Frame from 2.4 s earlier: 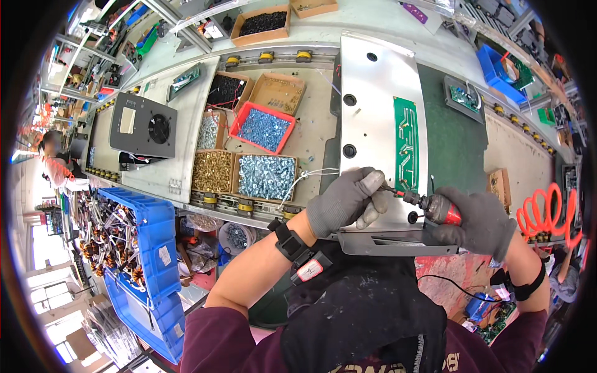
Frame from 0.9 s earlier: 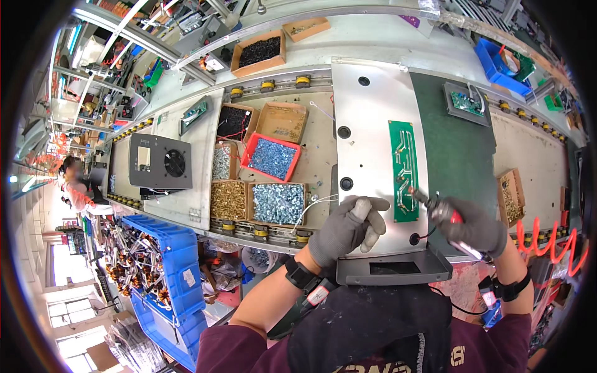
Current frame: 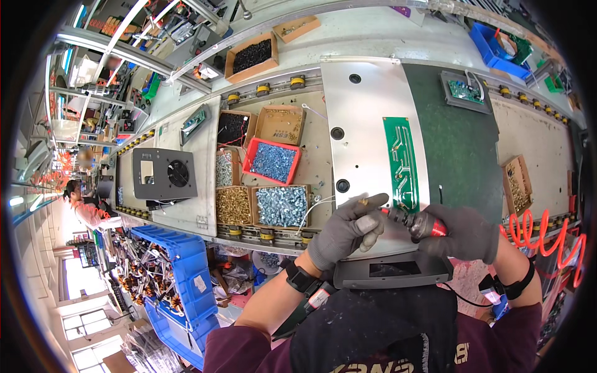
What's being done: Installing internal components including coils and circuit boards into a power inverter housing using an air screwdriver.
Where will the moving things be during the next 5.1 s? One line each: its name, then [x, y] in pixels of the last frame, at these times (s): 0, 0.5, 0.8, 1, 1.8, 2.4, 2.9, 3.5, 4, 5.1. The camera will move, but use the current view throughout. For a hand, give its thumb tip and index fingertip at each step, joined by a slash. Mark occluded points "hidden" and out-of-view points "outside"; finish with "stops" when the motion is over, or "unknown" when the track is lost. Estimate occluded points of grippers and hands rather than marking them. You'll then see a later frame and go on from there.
red air screwdriver: [430, 226] [437, 172] [437, 165] [436, 174] [357, 312] [355, 299] [359, 303] [350, 321] [370, 336] [419, 296]
inverter housing with silver panel and green circuit board: [373, 166] [373, 166] [376, 168] [373, 171] [389, 169] [391, 167] [398, 174] [393, 176] [393, 176] [408, 186]
left hand: [370, 213]/[385, 198] [342, 211]/[347, 202] [340, 229]/[329, 229] [339, 234]/[330, 229] [354, 222]/[348, 214] [354, 219]/[354, 212] [352, 229]/[350, 222] [352, 272]/[351, 279] [384, 306]/[377, 300] [398, 256]/[433, 222]
right hand: [422, 244]/[427, 217] [435, 153]/[425, 153] [435, 161]/[426, 155] [434, 171]/[426, 160] [334, 326]/[359, 303] [333, 311]/[360, 292] [337, 314]/[368, 294] [327, 333]/[354, 313] [349, 346]/[380, 322] [404, 310]/[420, 289]

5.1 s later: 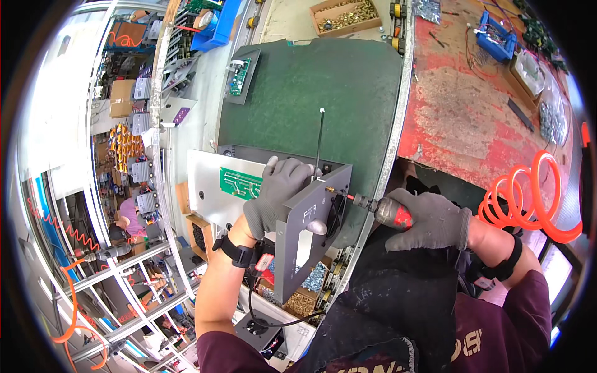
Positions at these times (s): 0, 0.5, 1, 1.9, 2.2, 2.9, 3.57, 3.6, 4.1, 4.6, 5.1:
red air screwdriver: [396, 214] [392, 208] [476, 133] [426, 10] [139, 97] [150, 265] [157, 256] [161, 253] [193, 239] [184, 244] [172, 287]
inverter housing with silver panel and green circuit board: [266, 200] [261, 195] [253, 198] stops
left hand: [324, 232]/[313, 175] [327, 228]/[316, 173] [233, 230]/[223, 229] [280, 260]/[279, 256] [254, 266]/[255, 260] [223, 243]/[239, 234] [237, 239]/[249, 231] [239, 238]/[250, 232] [270, 224]/[281, 228] [250, 249]/[258, 241] [232, 246]/[242, 239]
right hand: [391, 246]/[395, 205] [391, 236]/[396, 194] [467, 143]/[466, 133] [432, 27]/[424, 19] [109, 101]/[127, 87] [153, 276]/[142, 252] [164, 266]/[154, 244] [166, 262]/[157, 241] [213, 243]/[192, 247] [201, 253]/[184, 243] [186, 296]/[171, 279]

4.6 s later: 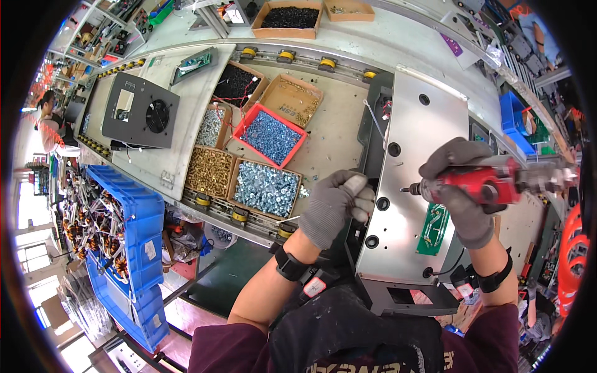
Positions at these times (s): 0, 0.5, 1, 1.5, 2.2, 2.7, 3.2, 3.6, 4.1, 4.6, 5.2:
red air screwdriver: [471, 185] [487, 237] [458, 253] [444, 282] [527, 300] hidden hidden hidden hidden hidden hidden
inverter housing with silver panel and green circuit board: [415, 182] [415, 182] [419, 191] [417, 187] [415, 196] [415, 196] [415, 196] [427, 183] [439, 160] stops
left hand: [356, 174]/[364, 183] [380, 167]/[394, 192] [376, 233]/[362, 231] [367, 227]/[361, 231] [306, 155]/[306, 142] [370, 203]/[371, 202] [387, 208]/[387, 208] [382, 216]/[403, 199] [423, 89]/[424, 86] [456, 77]/[459, 83] [422, 75]/[429, 79]
right hand: [441, 194]/[457, 157] [453, 253]/[483, 209] [422, 269]/[437, 241] [407, 294]/[414, 283] [525, 303]/[536, 283] [412, 324]/[417, 322] [438, 317]/[442, 314] [427, 254]/[432, 228] [450, 215]/[450, 193] [507, 192]/[512, 183] [474, 145]/[475, 127]

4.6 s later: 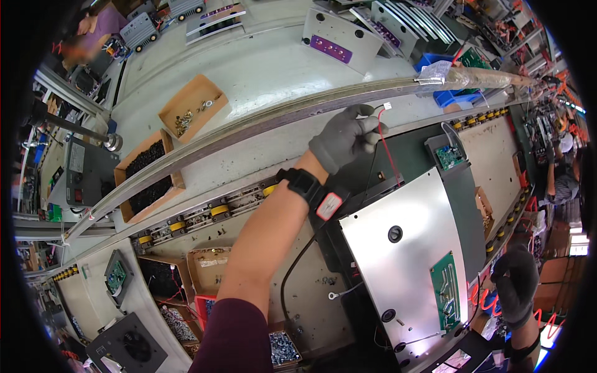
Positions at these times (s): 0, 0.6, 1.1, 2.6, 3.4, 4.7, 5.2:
inverter housing with silver panel and green circuit board: [410, 270] [410, 270] [410, 270] [408, 272] [411, 266] [491, 229] hidden
dark green conveyor pallet: [438, 173] [438, 173] [438, 173] [438, 173] [438, 173] [452, 250] hidden
left hand: [373, 121]/[379, 122] [333, 178]/[344, 168] [362, 230]/[368, 215] [377, 237]/[384, 217] [379, 260]/[387, 236] [403, 322]/[398, 315] [301, 356]/[296, 353]
right hand: [498, 277]/[504, 265] [447, 252]/[442, 232] [431, 244]/[429, 229] [414, 236]/[415, 223] [401, 237]/[403, 217] [527, 282]/[524, 274] [411, 260]/[411, 253]

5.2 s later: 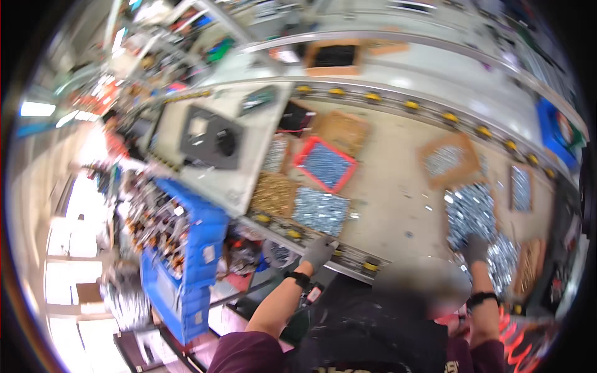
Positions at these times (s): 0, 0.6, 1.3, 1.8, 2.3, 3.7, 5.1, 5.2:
open dark gray inverter housing with fan: [211, 138] [211, 138] [286, 174] [401, 208] stops
off-white conveyor pallet: [229, 173] [235, 150] [317, 152] [390, 161] stops
red and black wire with white connector: hidden hidden hidden hidden [245, 124] [293, 195] hidden hidden
left hand: [334, 243]/[331, 241] [248, 179]/[232, 178] [307, 240]/[310, 236] [262, 140]/[262, 144] [251, 114]/[250, 116] [309, 212]/[318, 215] [199, 245]/[196, 230] [199, 242]/[195, 229]
right hand: [465, 245]/[468, 241] [469, 246]/[470, 240] [375, 215]/[376, 211] [436, 274]/[440, 272] [416, 294]/[419, 295] [351, 241]/[351, 225] [269, 182]/[271, 176] [269, 182]/[271, 176]

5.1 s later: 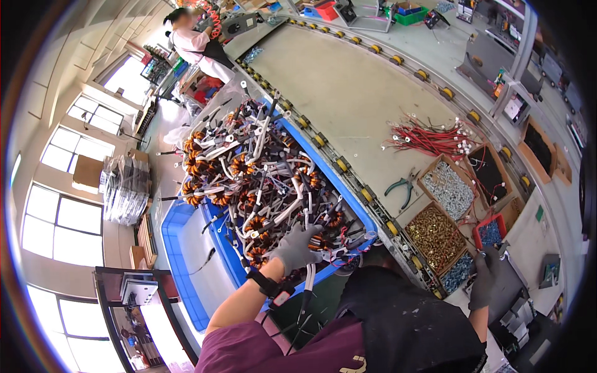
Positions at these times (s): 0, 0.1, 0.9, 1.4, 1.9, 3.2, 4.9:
copper toroidal coil with white leads: [315, 242] [317, 238] [517, 131] [548, 171] [546, 139] [552, 140] [471, 251]
red and black wire with white connector: hidden hidden [476, 290] [503, 276] [502, 252] hidden [462, 287]
left hand: [320, 258]/[317, 228] [321, 254]/[317, 228] [513, 163]/[529, 143] [545, 196]/[556, 183] [548, 169]/[557, 157] [517, 134]/[518, 110] [502, 245]/[499, 239]
right hand: [480, 256]/[482, 249] [478, 254]/[481, 247] [504, 280]/[495, 274] [515, 291]/[506, 284] [516, 269]/[505, 262] [525, 261]/[541, 250] [443, 315]/[446, 309]

